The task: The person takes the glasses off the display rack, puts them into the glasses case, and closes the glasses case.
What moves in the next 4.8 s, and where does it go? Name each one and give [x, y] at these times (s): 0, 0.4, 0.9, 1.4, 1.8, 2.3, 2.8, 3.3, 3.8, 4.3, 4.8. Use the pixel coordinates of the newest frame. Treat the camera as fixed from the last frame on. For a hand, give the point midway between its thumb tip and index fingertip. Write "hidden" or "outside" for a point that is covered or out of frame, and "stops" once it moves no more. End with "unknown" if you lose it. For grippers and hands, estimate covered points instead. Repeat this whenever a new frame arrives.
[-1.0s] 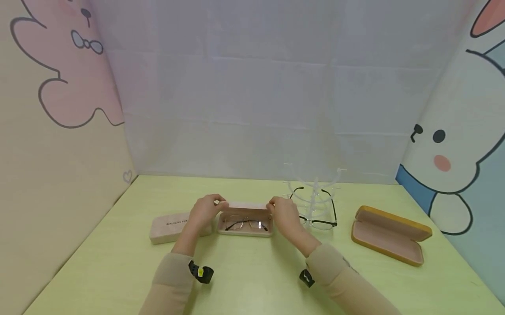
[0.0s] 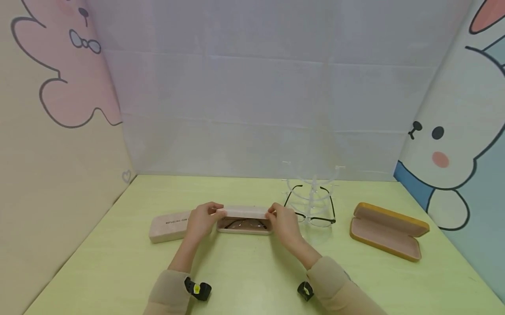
left hand: [224, 209] [223, 213] [224, 218] [222, 218] [228, 214] [258, 210] [279, 207] [285, 204] [282, 206] [284, 206] [285, 210]
right hand: [265, 214] [265, 216] [265, 220] [262, 218] [266, 219] [286, 220] [314, 215] [335, 207] stops

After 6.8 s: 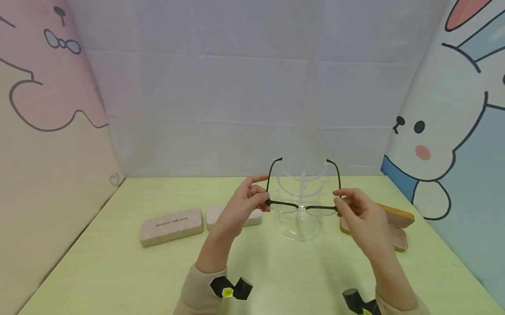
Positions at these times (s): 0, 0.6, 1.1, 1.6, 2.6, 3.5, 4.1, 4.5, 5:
black half-rim glasses: [302, 207] [302, 205] [301, 207] [300, 207] [301, 209] [312, 211] [343, 221] [359, 228] [371, 230]
left hand: [267, 186] [267, 183] [267, 184] [268, 186] [277, 201] [287, 203] [318, 212] [333, 220] [343, 221]
right hand: [334, 195] [334, 196] [330, 199] [328, 202] [327, 201] [340, 209] [368, 219] [382, 228] [395, 232]

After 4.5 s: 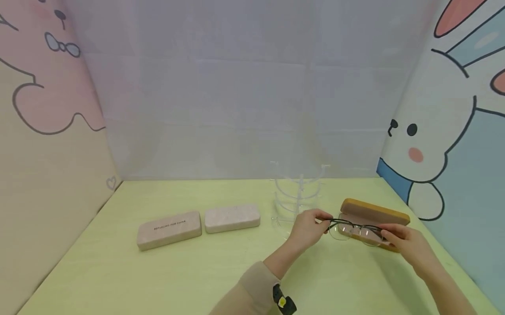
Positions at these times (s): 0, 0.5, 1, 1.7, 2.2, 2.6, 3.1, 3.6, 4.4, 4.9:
black half-rim glasses: [356, 228] [368, 230] [371, 229] [369, 226] [368, 227] [370, 229] [370, 229] [370, 229] [370, 229] hidden
left hand: [330, 221] [340, 221] [345, 218] [343, 223] [344, 224] [345, 211] [352, 213] [354, 213] [347, 211] [344, 218]
right hand: [378, 229] [391, 232] [396, 233] [396, 231] [393, 230] unknown

